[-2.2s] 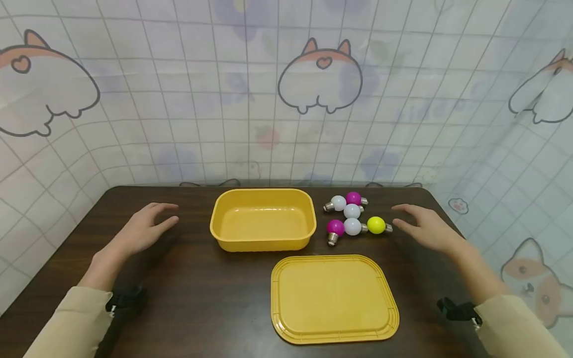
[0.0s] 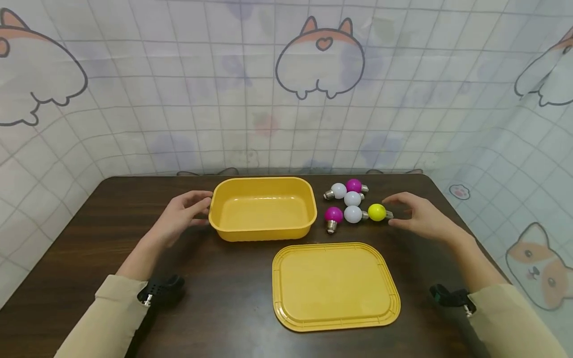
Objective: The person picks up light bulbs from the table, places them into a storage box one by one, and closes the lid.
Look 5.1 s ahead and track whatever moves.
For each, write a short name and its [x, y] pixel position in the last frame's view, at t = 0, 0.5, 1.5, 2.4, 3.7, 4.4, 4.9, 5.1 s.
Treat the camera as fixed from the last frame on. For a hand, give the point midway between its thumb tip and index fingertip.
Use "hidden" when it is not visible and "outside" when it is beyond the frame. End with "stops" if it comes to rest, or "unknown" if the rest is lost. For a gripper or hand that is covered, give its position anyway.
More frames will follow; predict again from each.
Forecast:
yellow light bulb: [378, 213] [377, 214] [382, 216] [382, 205] [365, 193] [357, 187] [349, 184] [344, 184]
right hand: [381, 212] [373, 211] [375, 214] [373, 204] [360, 191] [353, 185] [344, 183] [340, 183]

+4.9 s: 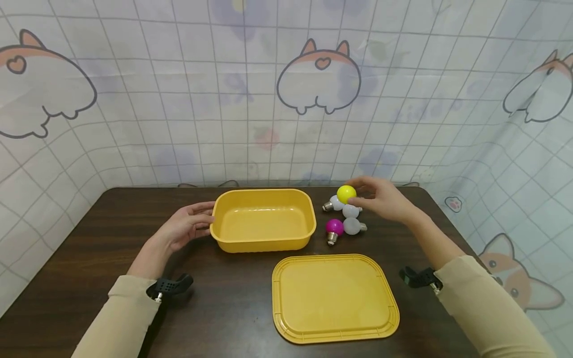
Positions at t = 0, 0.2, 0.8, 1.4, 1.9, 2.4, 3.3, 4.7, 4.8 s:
yellow light bulb: [347, 195] [343, 194] [335, 195] [322, 197] [314, 201] [303, 203] [271, 215] [240, 227] [238, 227]
right hand: [343, 194] [339, 193] [331, 194] [320, 197] [311, 199] [300, 201] [271, 213] [241, 223] [239, 225]

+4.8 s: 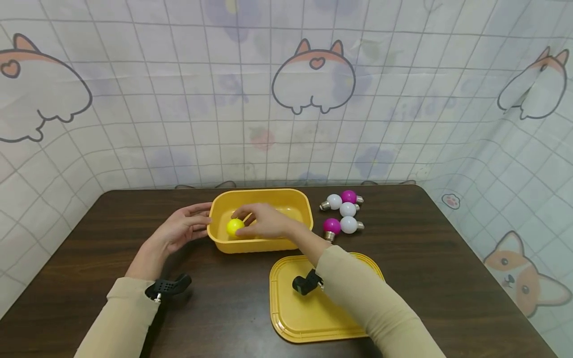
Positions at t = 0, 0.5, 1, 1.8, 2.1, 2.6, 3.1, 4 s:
yellow light bulb: [235, 228] [227, 236] stops
right hand: [236, 225] [231, 226] [247, 214] [293, 200] [310, 202] [334, 207] [349, 212] [348, 221]

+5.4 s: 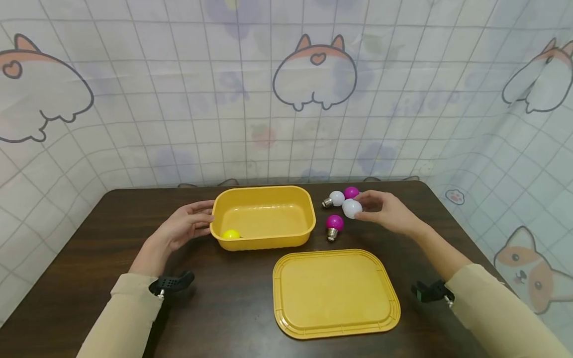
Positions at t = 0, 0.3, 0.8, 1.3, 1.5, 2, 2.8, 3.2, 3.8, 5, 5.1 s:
white light bulb: [354, 210] [348, 204] [325, 195] [297, 195] [288, 197] [264, 206] [247, 215] [243, 219] [237, 222] stops
right hand: [350, 208] [344, 202] [324, 193] [297, 194] [288, 196] [265, 204] [249, 213] [244, 216] [241, 217] [272, 197] [278, 194]

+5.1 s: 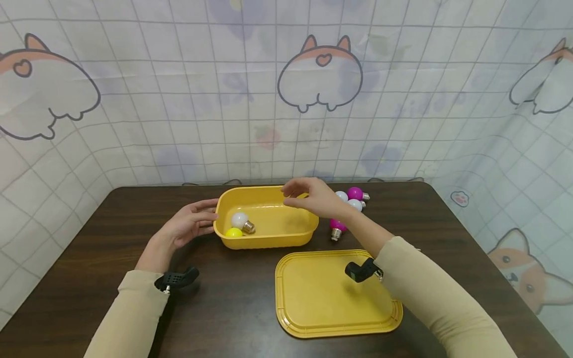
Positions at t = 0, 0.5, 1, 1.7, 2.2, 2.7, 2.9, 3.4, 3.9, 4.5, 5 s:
white light bulb: [355, 205] [355, 205] [355, 205] [356, 209] [359, 214] [363, 216] [364, 218] [360, 211] [350, 200] [326, 192] [308, 196]
right hand: [283, 197] [318, 191] [347, 194] [355, 202] [354, 209] [356, 213] [356, 214] [354, 208] [344, 196] [321, 190] [304, 194]

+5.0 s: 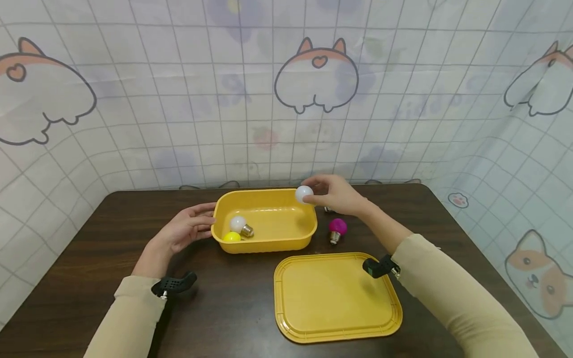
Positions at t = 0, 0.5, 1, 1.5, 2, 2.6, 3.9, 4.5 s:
white light bulb: [304, 195] [284, 202] [270, 205] [261, 206] [255, 208] [248, 211] [242, 211] [242, 211]
right hand: [301, 193] [282, 201] [268, 203] [259, 205] [252, 205] [246, 206] [267, 199] [293, 186]

